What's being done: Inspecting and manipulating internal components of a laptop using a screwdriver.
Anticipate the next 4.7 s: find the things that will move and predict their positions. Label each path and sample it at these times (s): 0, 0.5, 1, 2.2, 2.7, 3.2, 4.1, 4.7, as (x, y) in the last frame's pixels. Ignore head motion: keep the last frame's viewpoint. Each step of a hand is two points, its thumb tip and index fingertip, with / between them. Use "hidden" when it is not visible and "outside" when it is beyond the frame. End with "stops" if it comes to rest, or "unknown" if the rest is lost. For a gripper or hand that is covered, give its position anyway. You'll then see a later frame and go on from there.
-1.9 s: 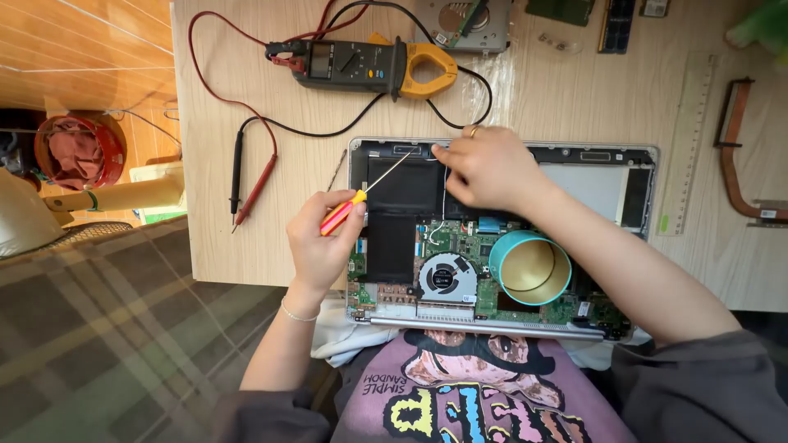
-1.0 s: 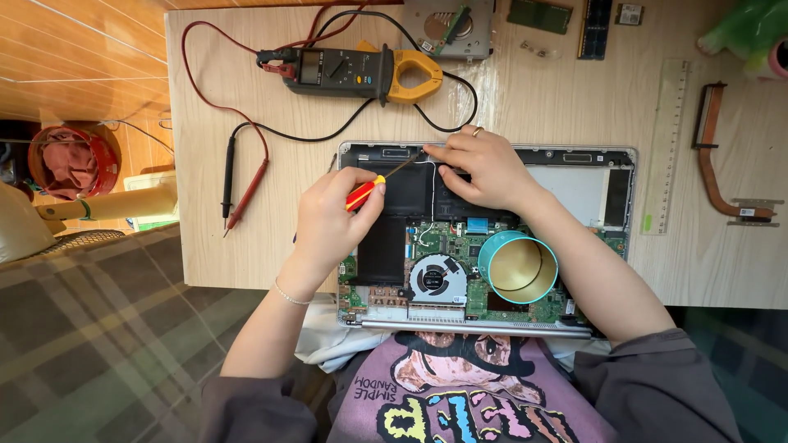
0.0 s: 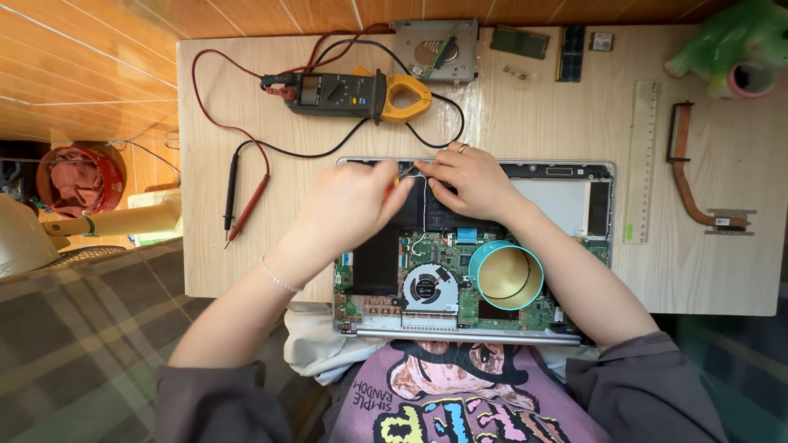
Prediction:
left hand: (407, 185)/(384, 186) (429, 154)/(424, 153) (436, 170)/(446, 163) (413, 141)/(404, 137) (430, 133)/(407, 134) (428, 165)/(421, 166) (421, 147)/(415, 139) (416, 159)/(417, 164)

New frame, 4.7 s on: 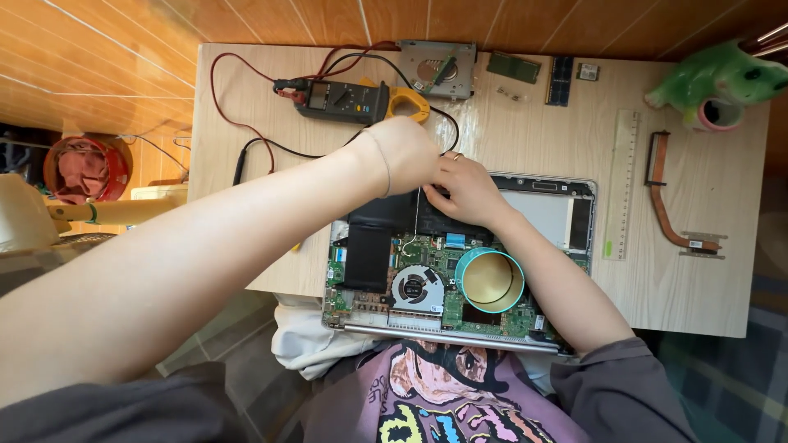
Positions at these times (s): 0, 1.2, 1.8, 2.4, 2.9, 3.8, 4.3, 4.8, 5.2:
red and yellow screwdriver: hidden hidden hidden hidden hidden (314, 287) (307, 261) stops
teal round tin: (490, 279) (490, 279) (490, 279) (490, 279) (490, 279) (490, 279) (487, 285) (546, 168) (539, 139)
left hand: (416, 172)/(416, 176) (407, 176)/(408, 172) (405, 165)/(402, 165) (413, 166)/(407, 168) (399, 189)/(390, 189) (322, 293)/(315, 277) (314, 266)/(310, 252) stops
right hand: (428, 190)/(423, 184) (431, 189)/(432, 183) (435, 192)/(422, 177) (434, 193)/(422, 181) (427, 194)/(428, 188) (432, 208)/(415, 182) (483, 332)/(507, 257) (530, 203)/(598, 115) (526, 173)/(581, 101)

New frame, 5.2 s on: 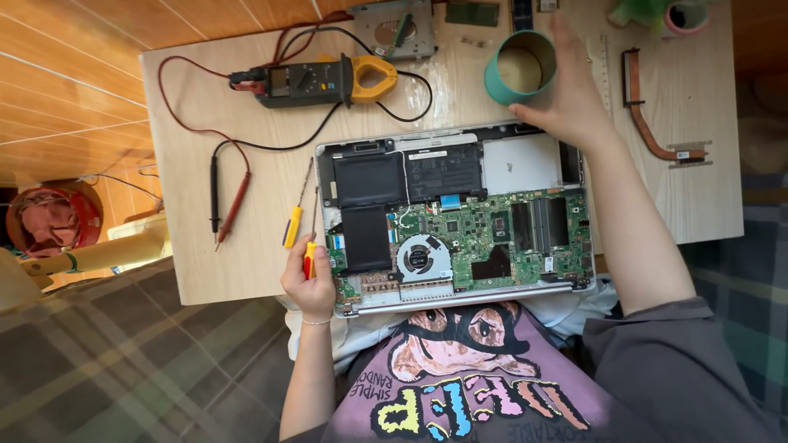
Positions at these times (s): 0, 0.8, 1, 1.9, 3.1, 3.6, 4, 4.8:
red and yellow screwdriver: (310, 247) (314, 265) (335, 272) (383, 159) (347, 157) (358, 315) (330, 314) (413, 337)
laptop with exposed internals: (453, 215) (452, 216) (454, 211) (477, 217) (485, 154) (418, 210) (346, 183) (456, 232)
left hand: (320, 246)/(311, 236) (323, 267)/(317, 253) (340, 273)/(332, 255) (385, 162)/(382, 156) (360, 152)/(367, 158) (363, 301)/(363, 287) (345, 301)/(343, 307) (426, 316)/(445, 344)
right hand: (512, 110)/(557, 18) (560, 258)/(593, 225) (563, 284)/(611, 251) (462, 294)/(453, 288) (550, 254)/(530, 222) (488, 137)/(498, 157) (354, 95)/(393, 110) (400, 167)/(445, 165)

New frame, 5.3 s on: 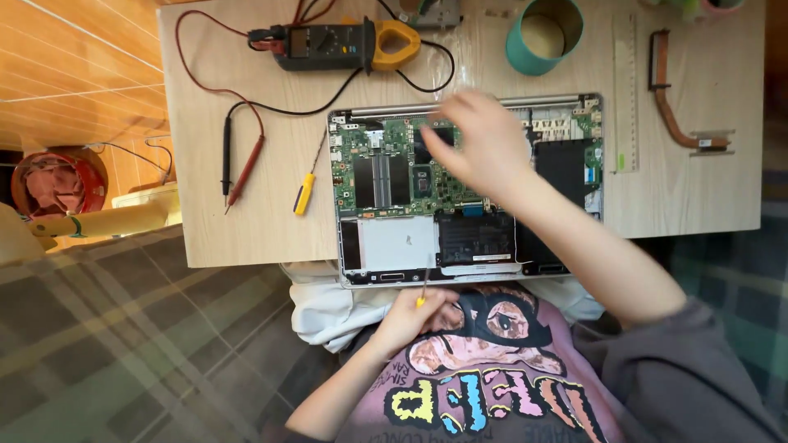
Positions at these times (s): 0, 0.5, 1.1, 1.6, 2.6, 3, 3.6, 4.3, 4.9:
red and yellow screwdriver: (421, 300) (387, 299) (342, 297) (331, 266) (283, 198) (295, 192) stops
yellow and black screwdriver: (309, 177) (309, 177) (309, 177) (309, 177) (322, 200) (429, 243) (450, 232) (451, 229) (452, 237)
left hand: (441, 294)/(456, 303) (370, 298)/(351, 269) (366, 289)/(350, 264) (348, 268)/(331, 236) (322, 215)/(317, 185) (428, 254)/(426, 234) (446, 251)/(451, 231) (444, 246)/(447, 229) (447, 260)/(451, 236)
right hand: (428, 134)/(439, 121) (538, 301)/(587, 241) (538, 285)/(595, 215) (526, 258)/(552, 215) (491, 231)/(490, 217) (481, 236)/(496, 199) (474, 237)/(484, 200) (478, 238)/(485, 209) (481, 236)/(484, 211)

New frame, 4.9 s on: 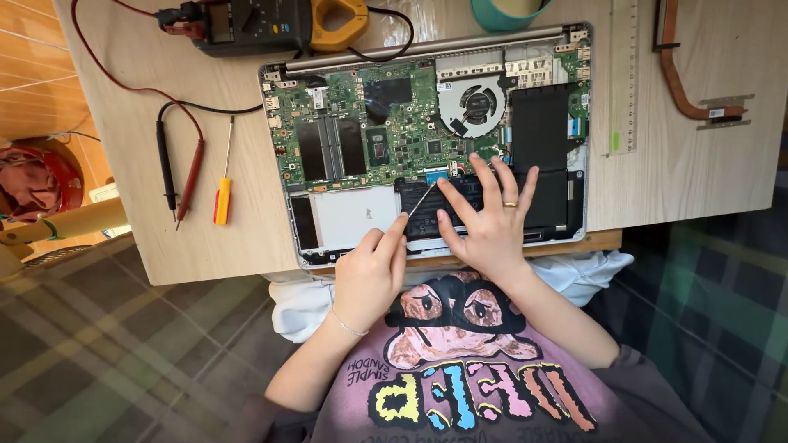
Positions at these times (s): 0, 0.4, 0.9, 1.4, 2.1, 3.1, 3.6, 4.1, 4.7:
yellow and black screwdriver: (404, 219) (408, 210) (401, 222) (393, 212) (366, 235) (304, 199) (270, 180) stops
small wireless card with white label: hidden hidden hidden hidden hidden outside hidden hidden (541, 170)
left hand: (403, 242)/(404, 216) (406, 234)/(413, 205) (403, 241)/(412, 204) (394, 224)/(397, 193) (374, 240)/(369, 214) (373, 63)/(377, 30) outside outside (513, 189)/(524, 148)
right hand: (441, 211)/(442, 183) (440, 212)/(440, 182) (441, 214)/(441, 181) (442, 214)/(442, 182) (443, 215)/(447, 188) (518, 157)/(519, 144) (523, 151)/(526, 139) (527, 142)/(529, 132) (552, 186)/(561, 145)

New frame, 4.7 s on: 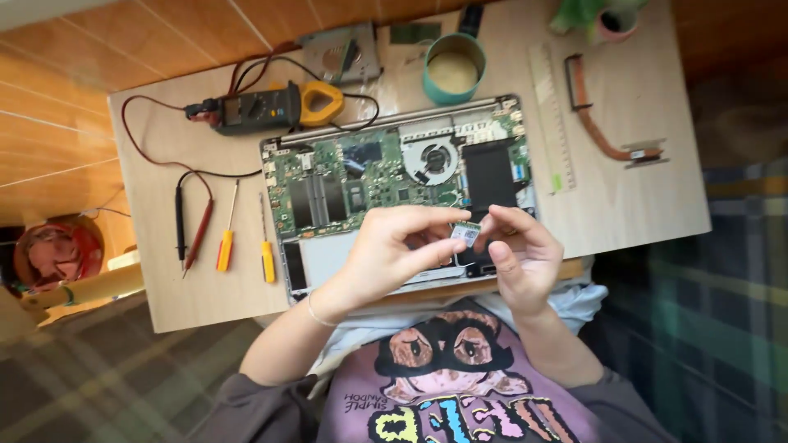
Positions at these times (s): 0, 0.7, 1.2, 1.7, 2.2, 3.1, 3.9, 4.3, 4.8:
small wireless card with white label: (465, 234) (445, 263) (442, 262) (414, 232) (421, 200) (436, 199) stops
left hand: (458, 249)/(464, 215) (433, 253)/(452, 240) (431, 266)/(443, 250) (417, 243)/(411, 224) (416, 209)/(416, 198) (414, 205)/(415, 199) (389, 214)/(390, 206) stops
right hand: (496, 245)/(499, 211) (468, 263)/(467, 250) (462, 265)/(468, 248) (477, 227)/(482, 214) (449, 205)/(448, 191) (446, 214)/(446, 199) stops

